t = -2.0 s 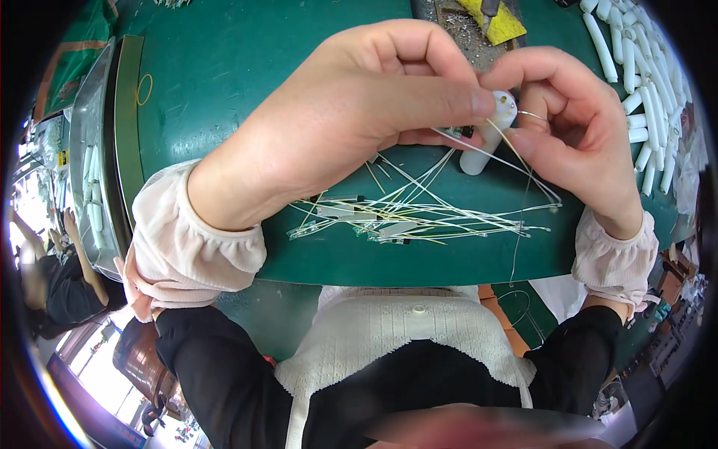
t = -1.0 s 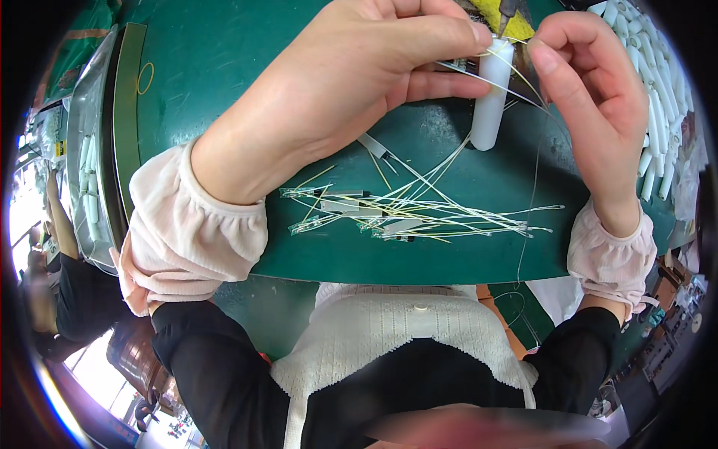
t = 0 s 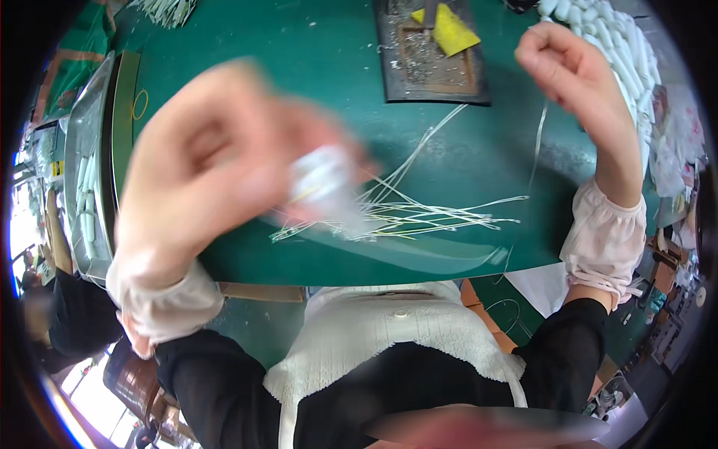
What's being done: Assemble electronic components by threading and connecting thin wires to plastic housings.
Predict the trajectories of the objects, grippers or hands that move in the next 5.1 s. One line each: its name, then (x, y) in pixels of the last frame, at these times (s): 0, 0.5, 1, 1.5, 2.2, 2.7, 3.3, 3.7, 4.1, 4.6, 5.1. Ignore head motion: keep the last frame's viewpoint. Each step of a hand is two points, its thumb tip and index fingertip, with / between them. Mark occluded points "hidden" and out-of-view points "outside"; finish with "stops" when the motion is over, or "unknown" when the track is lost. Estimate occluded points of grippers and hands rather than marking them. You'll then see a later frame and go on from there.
white cylindrical plastic housing: (329, 189) (212, 299) hidden hidden hidden hidden hidden hidden hidden hidden hidden
white cylindrical plastic housing: hidden (574, 63) (543, 84) (446, 158) (447, 154) (439, 117) (445, 110) (444, 115) (444, 111) (447, 109) (446, 128)
small circuit board with thin wires: (347, 158) (347, 158) (375, 158) (411, 159) (408, 160) (391, 111) (393, 96) (396, 102) (394, 98) (398, 93) (415, 126)
thin solder wire: (538, 140) (566, 210) (552, 219) (483, 189) (491, 188) (501, 167) (494, 163) (495, 164) (494, 162) (496, 159) (493, 169)
left hand: (267, 174)/(253, 167) (201, 318)/(185, 288) (344, 201)/(342, 193) (412, 141)/(420, 131) (444, 126)/(442, 126) (419, 64)/(419, 68) (418, 45)/(424, 51) (419, 55)/(423, 62) (420, 50)/(424, 58) (420, 42)/(425, 50) (409, 92)/(408, 89)
right hand: (523, 49)/(522, 54) (561, 34)/(577, 40) (547, 77)/(548, 64) (468, 160)/(468, 122) (470, 149)/(461, 98) (491, 75)/(487, 73) (473, 63)/(483, 61) (475, 66)/(485, 51) (478, 59)/(482, 50) (478, 57)/(487, 57) (465, 115)/(451, 71)

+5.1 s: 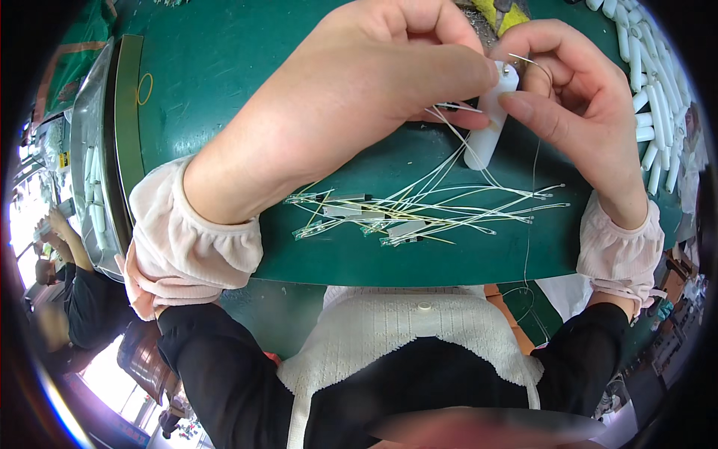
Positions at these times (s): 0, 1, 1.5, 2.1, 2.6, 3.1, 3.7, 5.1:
white cylindrical plastic housing: (490, 116) (494, 122) (500, 93) (500, 122) (497, 116) (490, 96) (494, 95) (365, 7)
small circuit board with thin wires: (451, 109) (461, 131) (462, 128) (462, 125) (456, 108) (440, 72) (442, 67) (313, 46)
bunch of wired circuit boards: (406, 217) (406, 217) (406, 217) (406, 217) (406, 217) (406, 217) (406, 217) (391, 148)
thin solder wire: (535, 166) (536, 173) (537, 177) (542, 177) (538, 171) (548, 160) (545, 155) (534, 210)
left hand: (453, 73)/(451, 69) (480, 96)/(485, 80) (502, 135)/(507, 116) (473, 92)/(473, 84) (474, 67)/(478, 70) (460, 19)/(469, 32) (459, 12)/(474, 25) (241, 39)/(250, 34)

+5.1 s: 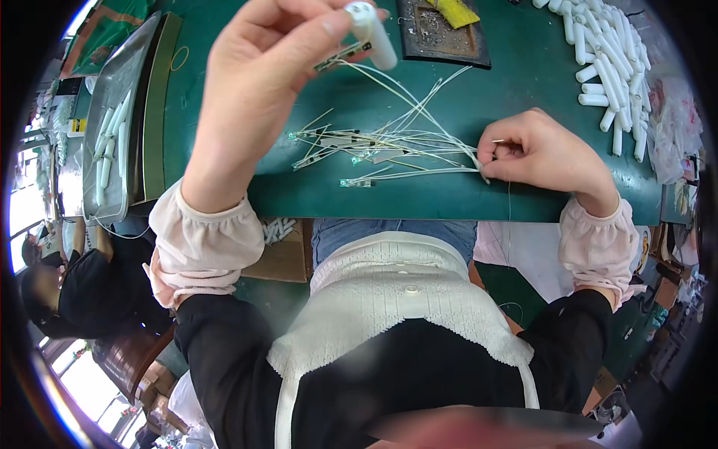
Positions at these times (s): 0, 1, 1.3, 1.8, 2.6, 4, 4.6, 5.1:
white cylindrical plastic housing: (374, 36) (348, 48) (234, 36) (150, 253) hidden hidden hidden hidden
white cylindrical plastic housing: (593, 100) (593, 100) (593, 100) (588, 101) (472, 110) (428, 192) (444, 120) (452, 109)
small circuit board with thin wires: (342, 56) (317, 70) (169, 84) (146, 273) hidden hidden hidden hidden
small circuit board with thin wires: hidden hidden hidden hidden (327, 146) (403, 151) (381, 96) (380, 87)
bunch of wired circuit boards: (387, 147) (398, 147) (404, 143) (406, 186) stops
thin solder wire: (509, 200) (531, 194) (532, 200) (582, 202) (513, 162) (498, 204) (495, 180) (493, 172)
left hand: (301, 45)/(304, 43) (291, 34)/(299, 38) (135, 63)/(170, 24) (119, 267)/(120, 261) (321, 134)/(318, 126) (447, 115)/(436, 113) (422, 40)/(424, 46) (425, 26)/(429, 35)
right hand: (494, 174)/(494, 166) (512, 155)/(511, 142) (500, 143)/(499, 135) (591, 104)/(584, 82) (512, 84)/(505, 63) (459, 140)/(483, 103) (497, 62)/(505, 59) (492, 47)/(501, 46)

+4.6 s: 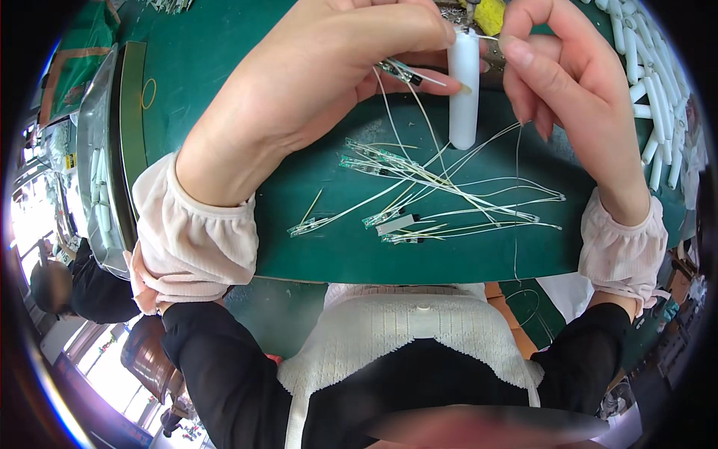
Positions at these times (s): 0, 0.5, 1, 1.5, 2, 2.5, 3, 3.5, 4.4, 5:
white cylindrical plastic housing: (463, 90) (470, 78) (464, 81) (464, 84) (464, 83) (475, 88) (471, 75) (459, 62) (457, 59) (469, 54)
small circuit board with thin wires: (399, 72) (399, 61) (403, 65) (418, 92) (427, 95) (434, 98) (433, 84) (422, 60) (419, 55) (421, 61)
thin solder wire: (517, 157) (513, 150) (510, 147) (511, 141) (506, 138) (516, 147) (513, 138) (513, 129) (507, 126) (519, 119)
left hand: (436, 17)/(438, 25) (439, 4)/(442, 13) (438, 10)/(441, 19) (440, 56)/(436, 50) (445, 51)/(448, 47) (446, 67)/(448, 65) (447, 45)/(449, 48) (435, 13)/(443, 22) (432, 8)/(438, 16) (447, 27)/(445, 38)
right hand: (504, 38)/(511, 39) (498, 27)/(505, 29) (474, 53)/(487, 34) (472, 79)/(470, 54) (474, 82)/(461, 45) (498, 94)/(467, 57) (500, 61)/(478, 38) (495, 32)/(503, 29) (492, 23)/(497, 20) (511, 14)/(496, 15)

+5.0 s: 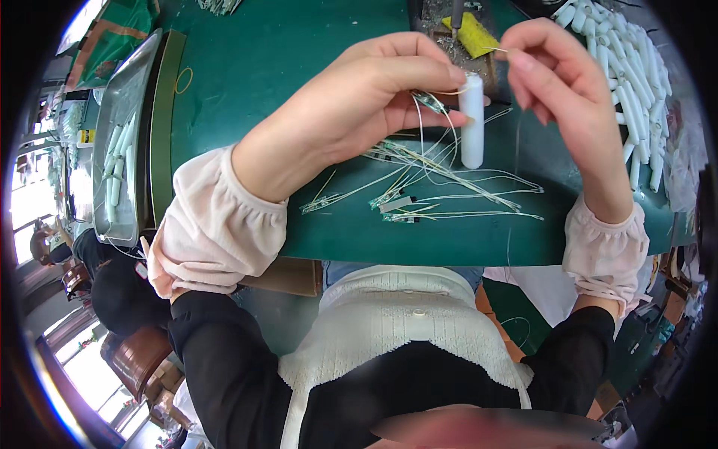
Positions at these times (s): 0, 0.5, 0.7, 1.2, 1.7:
white cylindrical plastic housing: (472, 120) (468, 109) (472, 107) (472, 105) (471, 136)
small circuit board with thin wires: (430, 102) (429, 92) (434, 88) (434, 85) (431, 123)
thin solder wire: (517, 157) (502, 153) (502, 151) (503, 152) (499, 203)
left hand: (457, 70)/(455, 79) (443, 56)/(452, 68) (453, 57)/(456, 64) (444, 45)/(450, 53) (442, 79)/(452, 87)
right hand: (521, 54)/(506, 51) (497, 68)/(492, 71) (499, 64)/(493, 66) (504, 60)/(493, 60) (483, 106)/(479, 110)

